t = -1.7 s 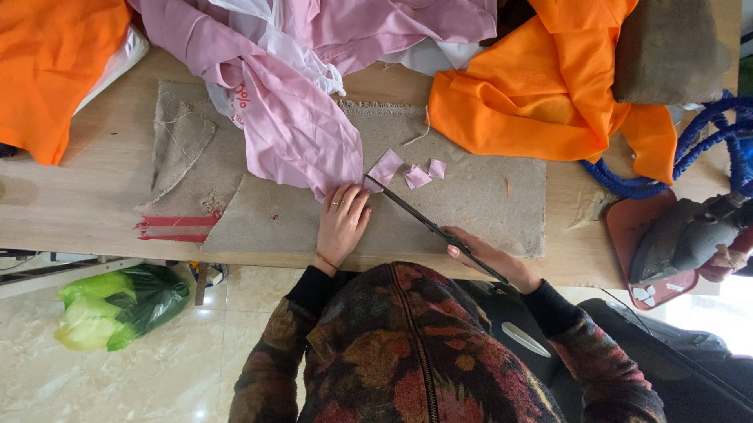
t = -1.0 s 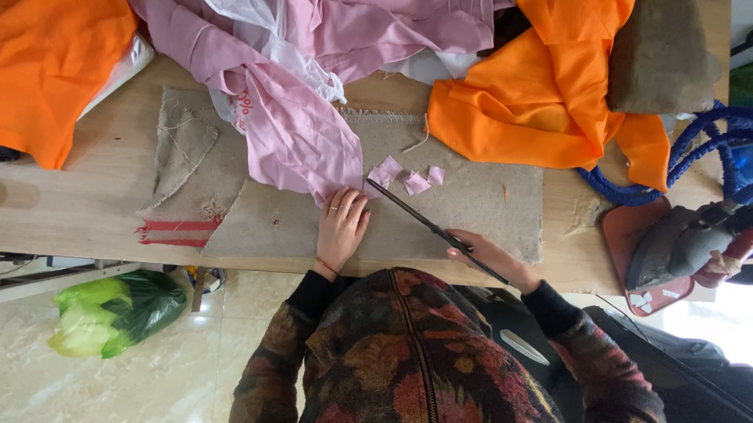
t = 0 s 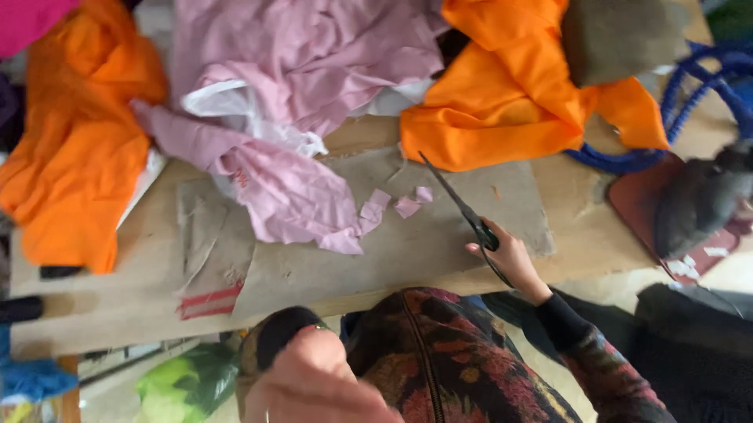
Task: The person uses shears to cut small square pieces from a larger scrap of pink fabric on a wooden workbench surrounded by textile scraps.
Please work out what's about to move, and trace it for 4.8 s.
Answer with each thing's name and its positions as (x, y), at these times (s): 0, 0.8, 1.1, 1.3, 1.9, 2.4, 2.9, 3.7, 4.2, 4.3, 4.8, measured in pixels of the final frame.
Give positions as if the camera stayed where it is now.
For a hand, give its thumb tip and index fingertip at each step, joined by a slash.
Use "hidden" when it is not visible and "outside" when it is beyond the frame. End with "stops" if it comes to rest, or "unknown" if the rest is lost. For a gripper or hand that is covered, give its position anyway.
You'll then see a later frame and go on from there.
large black shears: (469, 216) (475, 193) (475, 190) (477, 190) (437, 200) (437, 212) (426, 228) (427, 227) (433, 238) (421, 243) (408, 243)
large pink fabric scrap: (292, 195) (303, 176) (304, 178) (305, 179) (303, 172) (307, 175) (305, 179) (300, 175) stops
right hand: (467, 244)/(482, 219) (480, 222)/(493, 190) (480, 219)/(492, 186) (481, 220)/(491, 186) (451, 241)/(452, 202) (457, 234)/(445, 216) (449, 234)/(430, 226) (443, 234)/(430, 224) (459, 244)/(440, 237) (443, 246)/(425, 235) (425, 251)/(411, 238)

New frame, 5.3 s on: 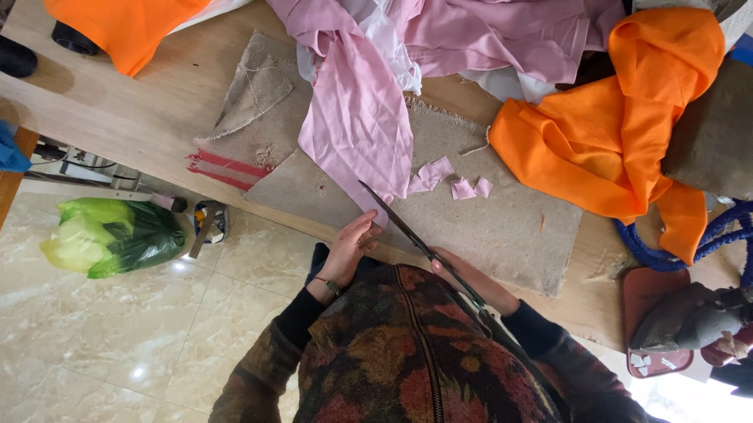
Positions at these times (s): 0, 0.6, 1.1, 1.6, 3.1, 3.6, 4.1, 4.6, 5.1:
large black shears: (422, 246) (400, 223) (385, 206) (370, 187) (523, 268) (517, 256) (520, 260) (515, 256) (514, 254)
large pink fabric scrap: (358, 120) (359, 124) (361, 122) (362, 121) (362, 105) stops
narrow pink fabric strip: hidden (344, 183) (344, 181) (341, 176) (474, 155) (463, 138) (455, 137) stops
small pink fabric square: (462, 189) (462, 189) (462, 189) (462, 189) (462, 189) (462, 189) (481, 189) stops
left hand: (370, 222)/(373, 211) (372, 224)/(377, 215) (372, 227)/(378, 216) (373, 228)/(380, 218) (458, 173)/(446, 177) (443, 161)/(441, 153) (472, 186)/(471, 182) (474, 187)/(474, 186) (468, 182)/(469, 180)
right hand: (433, 259)/(424, 250) (405, 233)/(400, 231) (383, 213)/(383, 208) (365, 195)/(369, 195) (528, 285)/(507, 275) (522, 276)/(503, 263) (524, 279)/(506, 264) (519, 276)/(501, 263) (518, 277)/(502, 263)

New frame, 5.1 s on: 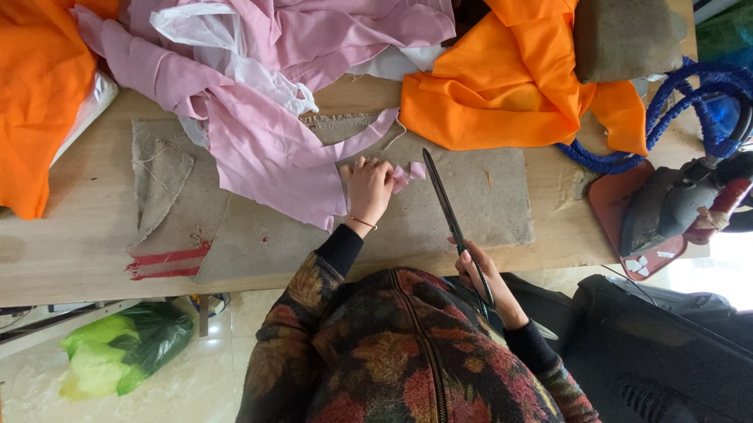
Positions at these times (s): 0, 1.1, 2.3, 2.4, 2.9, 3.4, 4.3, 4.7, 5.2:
large black shears: (455, 230) (457, 229) (429, 231) (427, 229) (417, 201) (418, 201) (426, 211) (428, 222) (424, 215)
narrow pink fabric strip: (358, 142) (357, 143) (353, 153) (345, 162) (333, 173) (334, 171) (347, 170) stops
left hand: (391, 178)/(390, 176) (349, 166)/(346, 158) (342, 171)/(333, 167) (333, 180)/(322, 177) (321, 190)/(313, 187) (358, 174)/(356, 152) (357, 183)/(356, 163) stops
right hand: (465, 252)/(450, 242) (468, 252)/(452, 239) (446, 251)/(427, 245) (446, 247)/(427, 249) (430, 208)/(429, 231) (432, 214)/(431, 230) (438, 223)/(428, 234) (440, 230)/(435, 252) (433, 231)/(424, 226)

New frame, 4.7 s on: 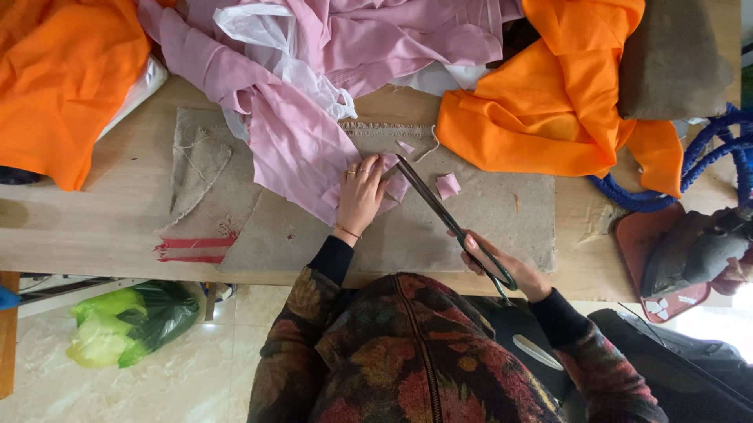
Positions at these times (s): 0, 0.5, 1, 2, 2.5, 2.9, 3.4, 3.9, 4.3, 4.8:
large black shears: (453, 226) (448, 219) (442, 217) (448, 236) (427, 235) (432, 232) (436, 242) (430, 243) (444, 255) (429, 243)
large pink fabric scrap: (296, 143) (296, 143) (296, 143) (296, 143) (296, 143) (296, 143) (298, 141) (245, 137) (266, 139) (266, 139)
narrow pink fabric strip: (374, 172) (376, 171) (373, 170) (363, 177) (358, 181) (361, 181) (347, 183) (347, 183) (352, 176) (367, 178)
left hand: (384, 181)/(382, 160) (384, 184)/(384, 156) (385, 183)/(384, 158) (371, 192)/(373, 175) (371, 191)/(371, 177) (372, 190)/(374, 173) (295, 168)/(288, 171) (190, 164)/(186, 168) (355, 199)/(353, 175) (363, 177)/(356, 173)
right hand: (465, 234)/(456, 256) (456, 235)/(446, 230) (441, 237)/(443, 223) (454, 249)/(445, 243) (431, 249)/(421, 242) (432, 241)/(423, 240) (449, 258)/(432, 256) (441, 248)/(426, 249) (446, 257)/(439, 255) (439, 252)/(427, 257)

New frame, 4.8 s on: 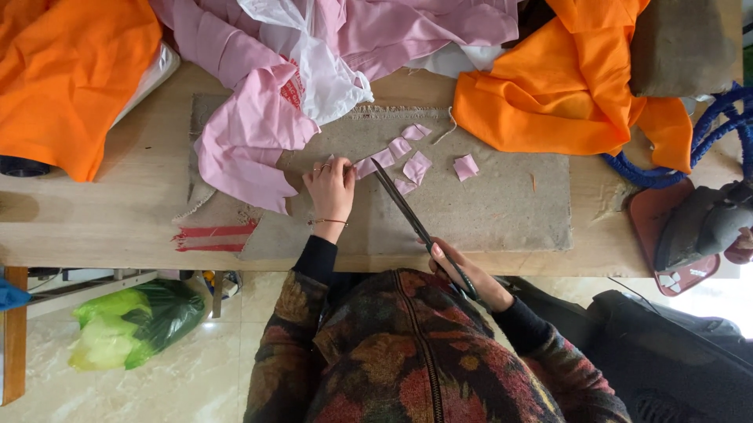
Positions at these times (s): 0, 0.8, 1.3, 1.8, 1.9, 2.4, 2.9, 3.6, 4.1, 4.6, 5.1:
large black shears: (422, 234) (420, 229) (414, 240) (417, 232) (419, 231) (419, 230) (423, 231) (404, 246) (411, 252) (394, 238) (399, 229)
narrow pink fabric strip: (358, 170) (361, 171) (357, 172) (353, 172) (353, 172) (352, 170) (352, 164) (335, 183) stops
left hand: (354, 171)/(347, 166) (358, 171)/(355, 168) (359, 172)/(357, 167) (360, 171)/(356, 165) (361, 172)/(357, 165) (362, 168)/(355, 162) (342, 168)/(335, 165) (330, 188)/(325, 184) stops
right hand: (432, 242)/(420, 248) (423, 244)/(417, 239) (415, 252)/(414, 243) (420, 246)/(417, 242) (422, 244)/(420, 240) (425, 241)/(415, 240) (436, 247)/(420, 241) (411, 253)/(419, 244) (429, 254)/(422, 261) (410, 244)/(401, 250) (406, 234)/(402, 232)

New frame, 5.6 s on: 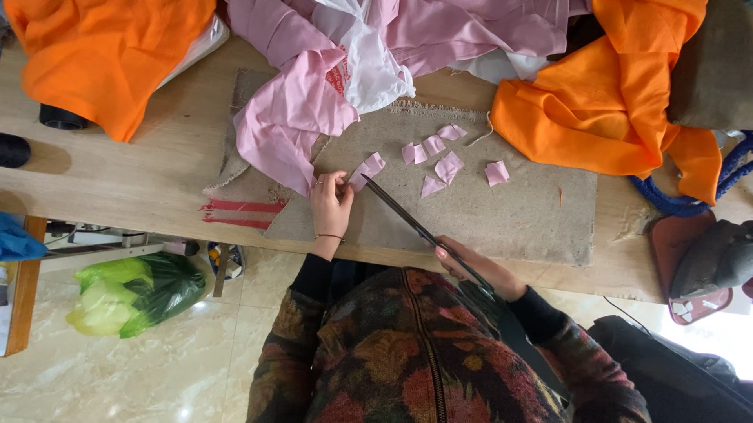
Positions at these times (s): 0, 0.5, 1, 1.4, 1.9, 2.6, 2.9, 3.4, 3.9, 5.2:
large black shears: (429, 237) (421, 228) (421, 227) (451, 226) (449, 227) (434, 231) stops
small pink fabric square: (365, 172) (365, 172) (365, 172) (365, 172) (349, 170) (316, 167) (330, 164) (383, 165) (382, 162) (356, 146)
small pink fabric square: (375, 162) (375, 162) (375, 162) (375, 162) (375, 162) (342, 164) (352, 173) (393, 162) (386, 160) (357, 145)
left hand: (350, 188)/(345, 175) (351, 186)/(344, 174) (351, 183)/(344, 170) (339, 169)/(332, 163) (343, 171)/(334, 168) (325, 164)/(309, 157) (338, 163)/(320, 151) (373, 166)/(375, 146) (384, 171)/(373, 138) (353, 149)/(353, 148)
right hand: (442, 244)/(430, 245) (421, 240)/(423, 230) (421, 239)/(424, 228) (457, 250)/(461, 217) (473, 255)/(465, 222) (345, 156)/(344, 150) (357, 172)/(360, 169) (385, 169)/(388, 166) (386, 165)/(384, 159) (401, 145)/(396, 134)

